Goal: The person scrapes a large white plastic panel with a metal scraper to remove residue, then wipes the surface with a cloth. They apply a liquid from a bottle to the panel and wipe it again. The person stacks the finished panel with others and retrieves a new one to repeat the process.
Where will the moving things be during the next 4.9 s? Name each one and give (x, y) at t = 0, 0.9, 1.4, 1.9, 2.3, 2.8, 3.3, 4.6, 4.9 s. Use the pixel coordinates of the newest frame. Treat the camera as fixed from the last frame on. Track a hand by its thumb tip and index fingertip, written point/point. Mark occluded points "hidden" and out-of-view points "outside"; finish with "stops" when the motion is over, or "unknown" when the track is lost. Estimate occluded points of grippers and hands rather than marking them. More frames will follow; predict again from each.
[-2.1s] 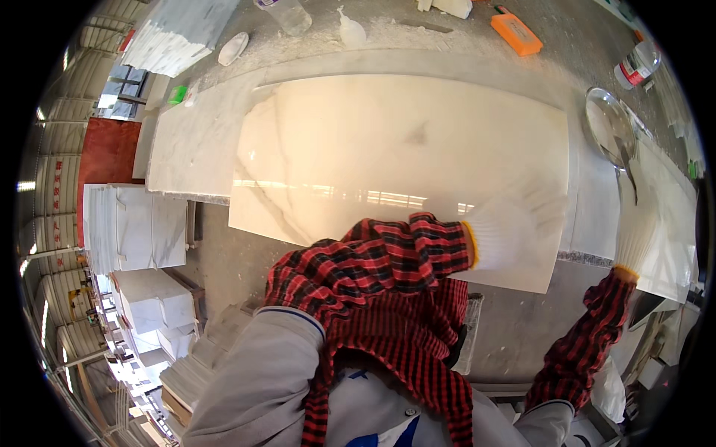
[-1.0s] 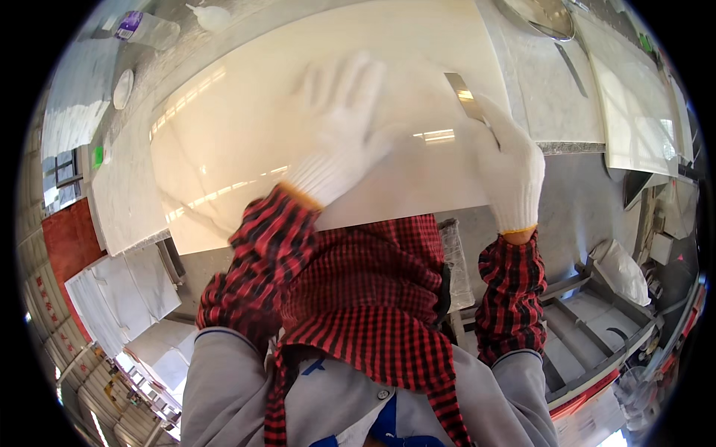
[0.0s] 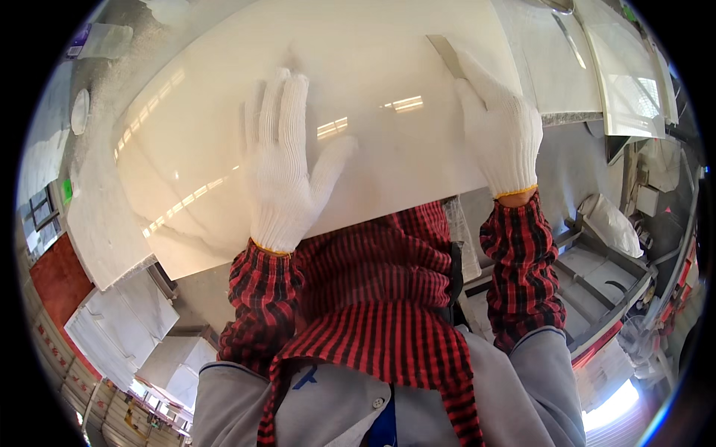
flat metal scraper blade: (450, 60) (363, 135) (439, 62) (440, 62) (429, 181) (414, 218) (455, 218) (503, 106) (508, 25)
left hand: (340, 137)/(301, 77) (310, 128)/(261, 80) (283, 137)/(253, 93) (291, 135)/(258, 92) (285, 150)/(245, 120) (352, 160)/(344, 109) (426, 141)/(425, 91) (383, 215)/(389, 178) (239, 222)/(226, 197)
right hand: (460, 96)/(461, 71) (406, 166)/(393, 124) (448, 90)/(453, 65) (438, 89)/(440, 66) (440, 211)/(441, 178) (427, 242)/(429, 216) (463, 239)/(463, 213) (508, 143)/(504, 121) (505, 62)/(501, 55)

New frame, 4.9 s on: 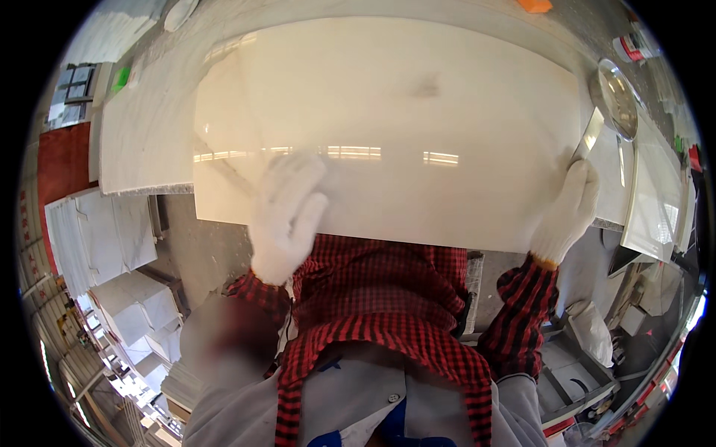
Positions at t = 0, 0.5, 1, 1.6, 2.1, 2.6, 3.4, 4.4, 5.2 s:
flat metal scraper blade: (588, 137) (475, 50) (450, 26) (456, 28) (455, 26) (497, 114) (443, 116) (500, 146) (510, 139)
small white squeeze bottle: outside outside outside outside outside outside outside outside (365, 99)
left hand: (314, 196)/(315, 167) (208, 173)/(199, 156) (218, 164)/(214, 144) (219, 165)/(217, 145) (220, 167)/(218, 146) (223, 144)/(214, 123) outside outside (354, 107)/(344, 92)
right hand: (575, 165)/(572, 157) (482, 87)/(487, 74) (455, 58)/(451, 53) (450, 48)/(455, 45) (466, 47)/(449, 49) (517, 136)/(512, 137) (459, 147)/(462, 122) (510, 180)/(512, 152) (519, 174)/(523, 152)

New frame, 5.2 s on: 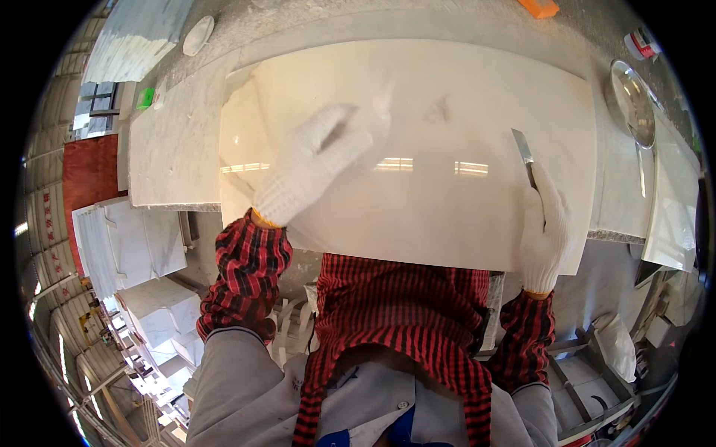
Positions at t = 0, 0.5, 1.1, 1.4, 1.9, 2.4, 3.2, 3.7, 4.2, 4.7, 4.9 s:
flat metal scraper blade: (525, 156) (525, 159) (524, 158) (525, 159) (522, 161) (633, 143) (625, 134) (475, 129) (485, 128) (625, 113) (636, 119)
small white squeeze bottle: (375, 126) (398, 148) (402, 149) (402, 149) (374, 110) outside outside stops
left hand: (365, 135)/(357, 118) (387, 159)/(372, 152) (393, 151)/(376, 150) (394, 150)/(372, 152) (356, 113)/(350, 110) outside (310, 86)/(280, 61) (301, 156)/(282, 131) (296, 156)/(272, 128) (416, 144)/(399, 69) (449, 133)/(447, 63)
right hand: (534, 192)/(538, 169) (532, 192)/(538, 170) (532, 192)/(538, 170) (534, 193)/(538, 169) (531, 193)/(537, 171) (639, 170)/(641, 155) (632, 156)/(632, 143) (494, 157)/(493, 130) (492, 156)/(495, 129) (626, 143)/(629, 124) (645, 140)/(648, 125)

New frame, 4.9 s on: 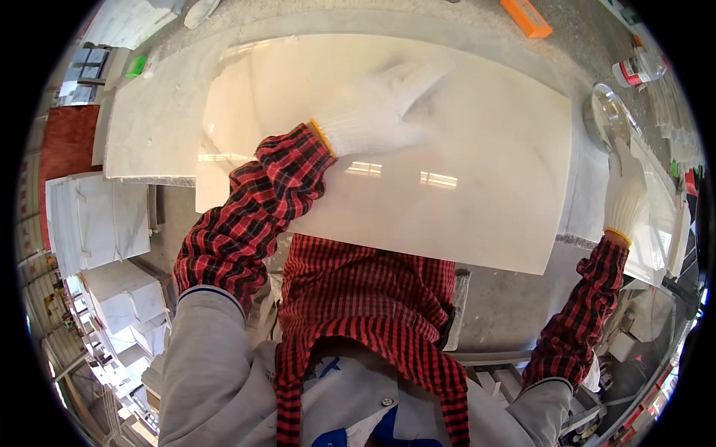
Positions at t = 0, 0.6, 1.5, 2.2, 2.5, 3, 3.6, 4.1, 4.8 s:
flat metal scraper blade: (611, 136) (518, 171) (517, 192) (517, 192) (517, 192) (517, 192) (517, 192) (504, 209) (495, 232)
left hand: (430, 129)/(437, 64) (270, 111)/(335, 71) (187, 220)/(204, 201) (192, 237)/(189, 209) (187, 250)/(195, 218) (210, 252)/(219, 224) (174, 178)/(190, 143) (361, 192)/(369, 143) (442, 236)/(466, 183)
right hand: (618, 155)/(622, 142) (529, 192)/(536, 173) (255, 270)/(263, 258) (192, 227)/(184, 195) (179, 250)/(162, 229) (175, 227)/(171, 213) (433, 218)/(436, 187) (476, 262)/(509, 224) (494, 273)/(498, 261)

